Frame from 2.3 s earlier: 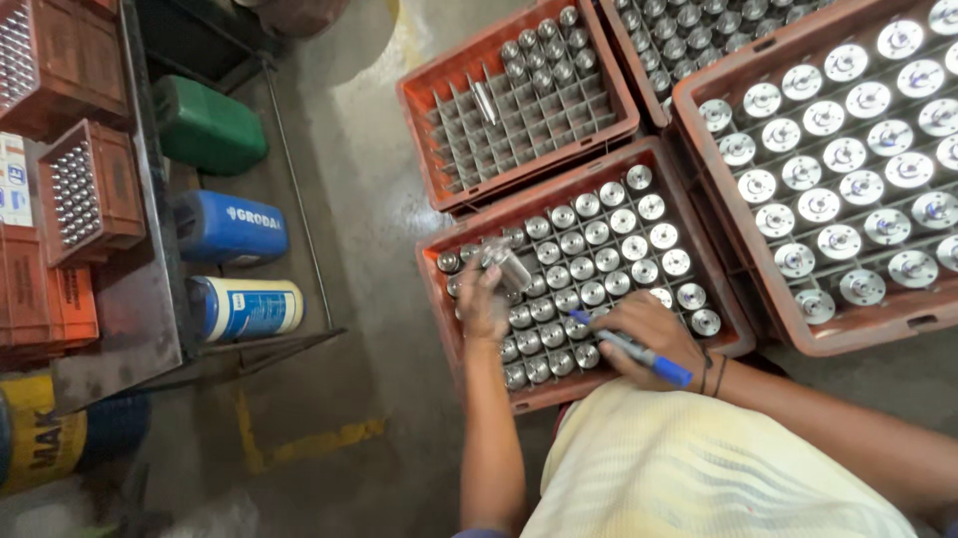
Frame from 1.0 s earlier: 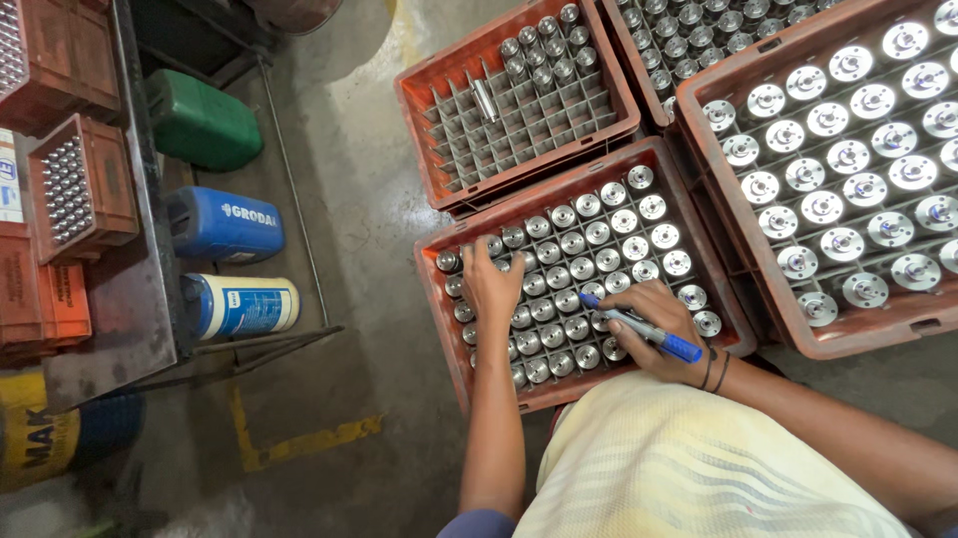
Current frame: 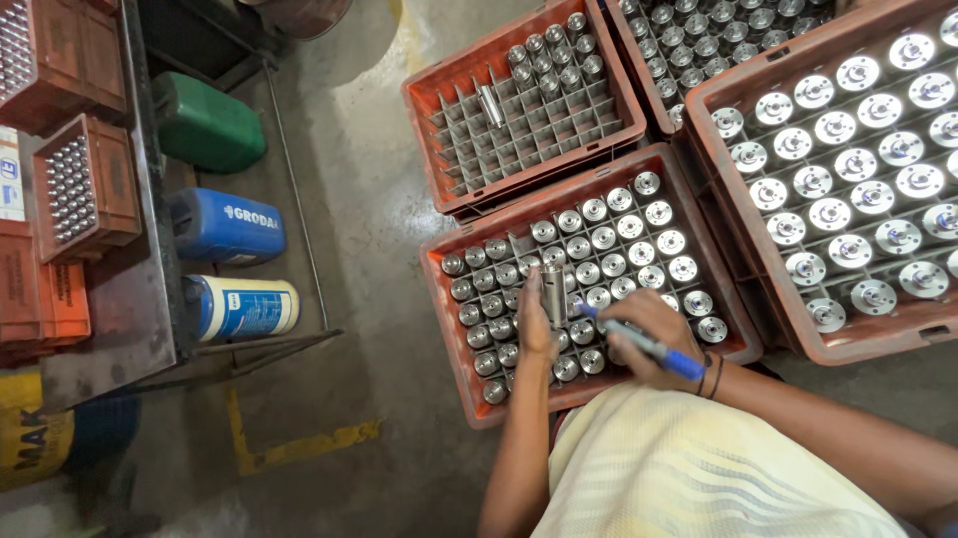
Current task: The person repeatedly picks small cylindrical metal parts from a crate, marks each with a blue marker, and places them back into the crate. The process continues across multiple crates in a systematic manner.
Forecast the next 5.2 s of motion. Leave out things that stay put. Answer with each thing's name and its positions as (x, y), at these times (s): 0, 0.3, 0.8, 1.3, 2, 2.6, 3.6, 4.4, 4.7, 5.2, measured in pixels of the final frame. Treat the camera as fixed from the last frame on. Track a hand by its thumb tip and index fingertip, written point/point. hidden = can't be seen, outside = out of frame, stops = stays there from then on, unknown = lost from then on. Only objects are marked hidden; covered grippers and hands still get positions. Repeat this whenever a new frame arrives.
blue marker: (639, 341) (629, 345) (643, 329) (645, 328) (651, 332) (611, 369) (624, 336) (610, 365) (618, 345) (623, 336)
steel cylinder: (506, 273) (506, 273) (506, 273) (506, 273) (506, 273) (506, 273) (506, 273) (545, 307) (504, 287) (508, 272)
steel cylinder: (554, 294) (554, 296) (510, 247) (521, 240) stops
steel cylinder: (497, 248) (497, 248) (497, 248) (496, 249) (472, 264) (543, 310) (498, 249) stops
left hand: (536, 274)/(551, 269) (544, 275)/(538, 257) (513, 263)/(489, 241) (513, 258)/(480, 243) (459, 261)/(461, 245) (543, 289)/(539, 277) (518, 282)/(492, 264) (539, 286)/(539, 272) (516, 278)/(504, 277) (520, 307)/(497, 295)
right hand: (610, 334)/(602, 317) (604, 344)/(595, 327) (612, 326)/(607, 310) (616, 324)/(609, 309) (620, 327)/(613, 308) (585, 368)/(575, 350) (594, 335)/(589, 318) (586, 360)/(575, 343) (589, 343)/(581, 324) (592, 335)/(587, 319)

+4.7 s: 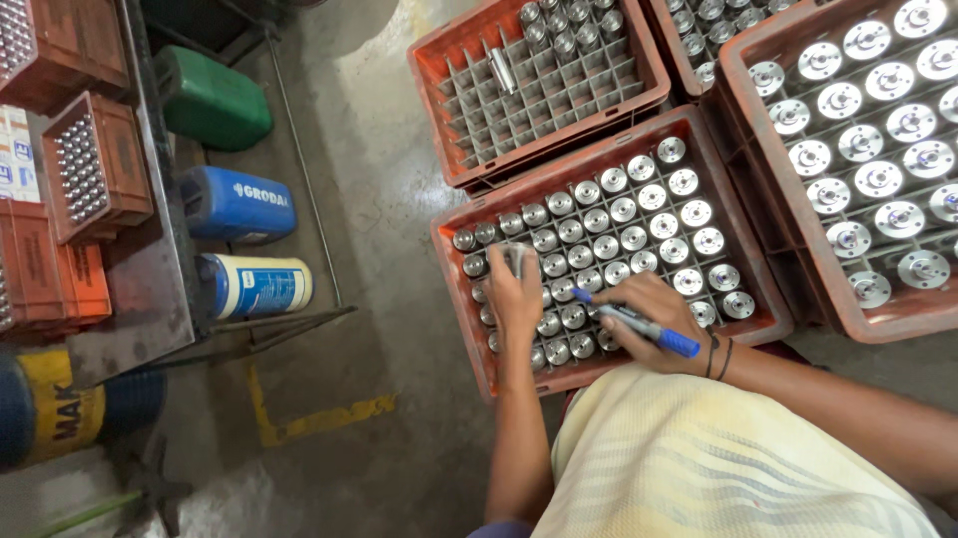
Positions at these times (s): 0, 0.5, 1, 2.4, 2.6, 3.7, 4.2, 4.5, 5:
blue marker: (638, 321) (643, 312) (624, 354) (613, 331) (620, 348) (638, 314) (622, 338) (625, 341) (626, 323)
steel cylinder: hidden (521, 275) (555, 284) hidden hidden hidden hidden hidden hidden
steel cylinder: (506, 281) (506, 281) (506, 281) (541, 291) (546, 291) hidden hidden (507, 280) (507, 280)
steel cylinder: (499, 255) (499, 255) (499, 255) (499, 255) (499, 255) (498, 255) (522, 278) (548, 285) (496, 267)
left hand: (530, 253)/(517, 252) (534, 283)/(510, 270) (528, 255)/(546, 248) (519, 268)/(539, 260) (518, 270)/(532, 257) (515, 265)/(482, 248) (502, 258)/(514, 244) (523, 262)/(537, 250) (516, 261)/(496, 252)
right hand: (607, 320)/(599, 301) (610, 312)/(605, 295) (594, 353)/(584, 337) (584, 332)/(575, 318) (590, 342)/(581, 330) (606, 315)/(601, 298) (599, 338)/(589, 320) (592, 339)/(583, 327) (595, 323)/(587, 304)

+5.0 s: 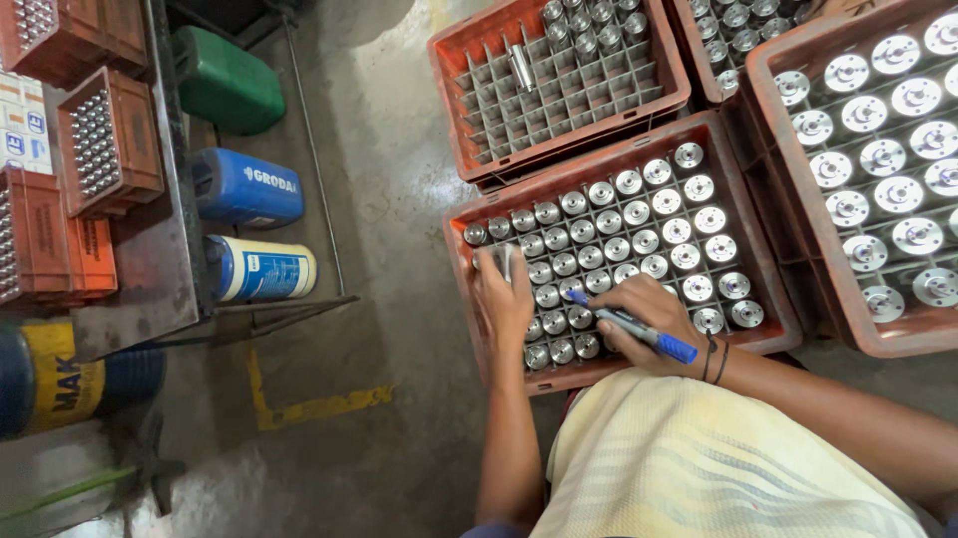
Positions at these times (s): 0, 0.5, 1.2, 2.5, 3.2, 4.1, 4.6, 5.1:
blue marker: (633, 326) (643, 318) (631, 337) (648, 309) (636, 327) (641, 315) (647, 315) (633, 332)
steel cylinder: (498, 227) (499, 225) (554, 281) (500, 227) stops
steel cylinder: (474, 235) (474, 235) (474, 235) (447, 242) (555, 283) (471, 232) stops
steel cylinder: (484, 259) (484, 259) (484, 259) (484, 259) (484, 259) (483, 257) (457, 270) (553, 290)
left hand: (525, 259)/(505, 248) (509, 232)/(485, 216) (535, 257)/(557, 249) (418, 254)/(428, 219) (550, 263)/(539, 244) (476, 260)/(465, 250) (437, 277)/(448, 254) (528, 269)/(544, 257)
right hand: (602, 324)/(595, 304) (614, 316)/(607, 298) (599, 331)/(592, 321) (616, 306)/(612, 291) (602, 322)/(596, 308) (608, 314)/(604, 297) (614, 314)/(610, 298) (604, 329)/(595, 312)

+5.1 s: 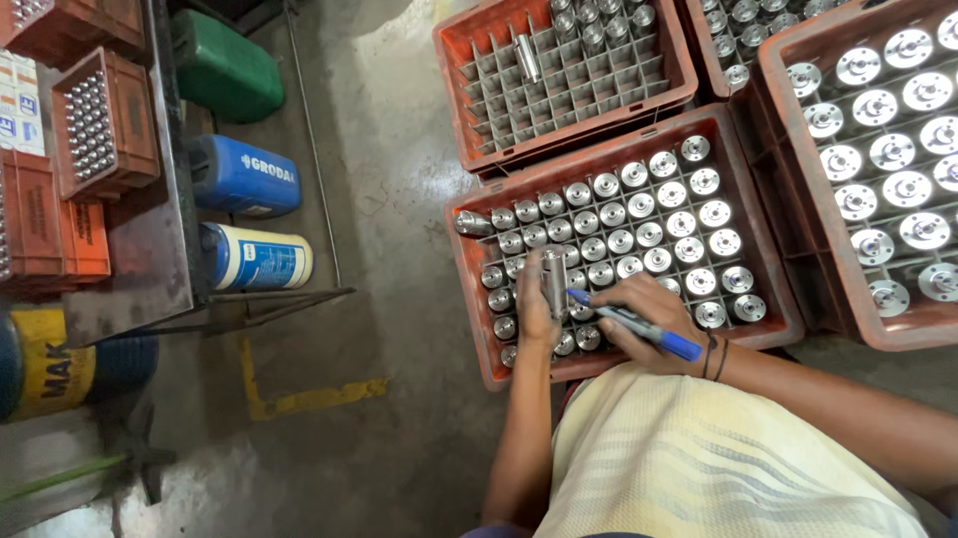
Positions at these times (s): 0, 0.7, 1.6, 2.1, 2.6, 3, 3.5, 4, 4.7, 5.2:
blue marker: (635, 324) (635, 322) (625, 339) (635, 327) (657, 317) (684, 347) (930, 499) outside (852, 457) (768, 409)
steel cylinder: (554, 282) (487, 247) (487, 247) (487, 247) (487, 247) hidden hidden hidden hidden hidden
steel cylinder: (493, 276) (491, 275) (552, 292) (489, 277) (492, 273) hidden hidden hidden hidden hidden
steel cylinder: hidden hidden hidden hidden hidden hidden hidden hidden (664, 280) (675, 312)
left hand: (529, 261)/(545, 250) (486, 261)/(472, 251) (538, 268)/(545, 259) (499, 281)/(471, 255) (476, 240)/(451, 205) (488, 225)/(472, 224) (594, 243)/(582, 235) (615, 250)/(601, 240) (675, 295)/(661, 258) (676, 285)/(687, 285)
right hand: (606, 322)/(597, 304) (605, 323)/(597, 304) (597, 337)/(589, 323) (603, 326)/(595, 308) (625, 313)/(622, 295) (650, 339)/(646, 317) outside outside (805, 428)/(809, 406) (734, 385)/(739, 361)

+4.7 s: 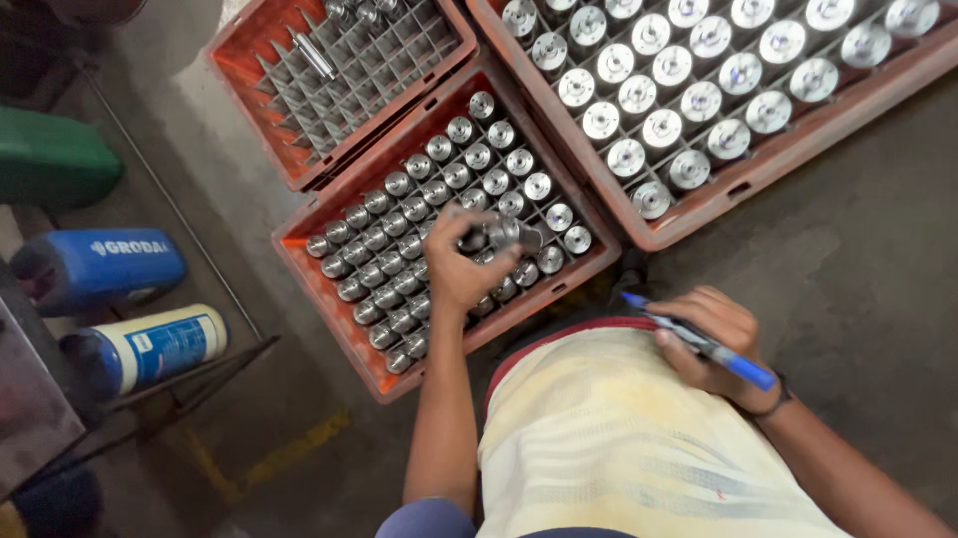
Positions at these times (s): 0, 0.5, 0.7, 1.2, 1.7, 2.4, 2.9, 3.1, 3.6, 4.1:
blue marker: (698, 341) (619, 327) (623, 328) (640, 318) (639, 305) (608, 313) (631, 308) (631, 306) (611, 309) (609, 318)
steel cylinder: (512, 236) (539, 261) (541, 261) (535, 227) hidden hidden hidden (531, 227) stops
steel cylinder: (558, 217) (558, 217) (558, 217) (558, 217) (525, 219) (538, 244) (542, 221) (556, 211) stops
steel cylinder: (549, 259) (549, 259) (549, 259) (549, 259) (549, 259) (549, 259) (549, 259) (545, 253) (534, 240) (542, 252)
left hand: (522, 249)/(503, 216) (527, 237)/(541, 231) (539, 242)/(542, 230) (557, 228)/(528, 208) (498, 187)/(520, 179) (529, 218)/(540, 215) (541, 231)/(532, 203) (554, 252)/(526, 243) (508, 203)/(540, 215) (537, 220)/(542, 211)
right hand: (658, 329)/(655, 309) (587, 315)/(582, 293) (590, 318)/(586, 296) (605, 307)/(604, 284) (608, 295)/(608, 275) (580, 305)/(577, 284) (600, 296)/(600, 274) (601, 296)/(600, 273) (580, 303)/(577, 283) (581, 310)/(577, 288)

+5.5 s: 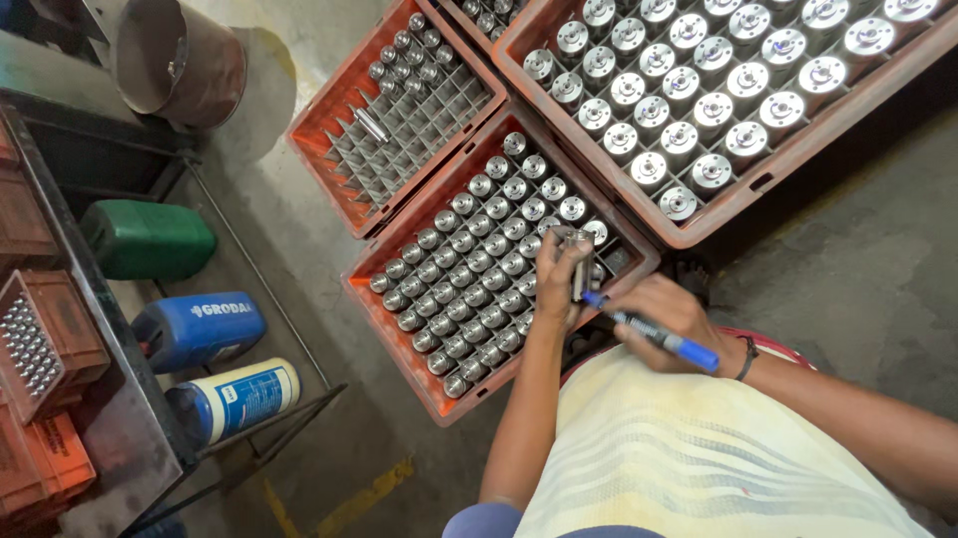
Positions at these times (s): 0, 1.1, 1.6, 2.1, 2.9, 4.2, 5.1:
blue marker: (651, 330) (653, 323) (637, 331) (661, 307) (634, 331) (630, 323) (645, 301)
steel cylinder: (581, 269) (616, 254) stops
steel cylinder: hidden (526, 245) (572, 265) (552, 228) hidden hidden hidden
steel cylinder: (572, 208) (572, 208) (572, 208) (572, 208) (569, 257) (573, 210) (573, 210)
steel cylinder: (533, 208) (533, 208) (533, 208) (533, 208) (533, 208) (549, 245) (534, 209)
left hand: (577, 243)/(578, 235) (508, 224)/(539, 214) (567, 242)/(570, 236) (566, 237)/(541, 214) (544, 227)/(566, 229) (533, 216)/(554, 213) (548, 211)/(524, 195)
right hand: (624, 328)/(617, 308) (621, 318)/(613, 299) (611, 331)/(600, 310) (627, 302)/(624, 282) (607, 328)/(599, 310) (604, 321)/(592, 303) (611, 298)/(608, 278)

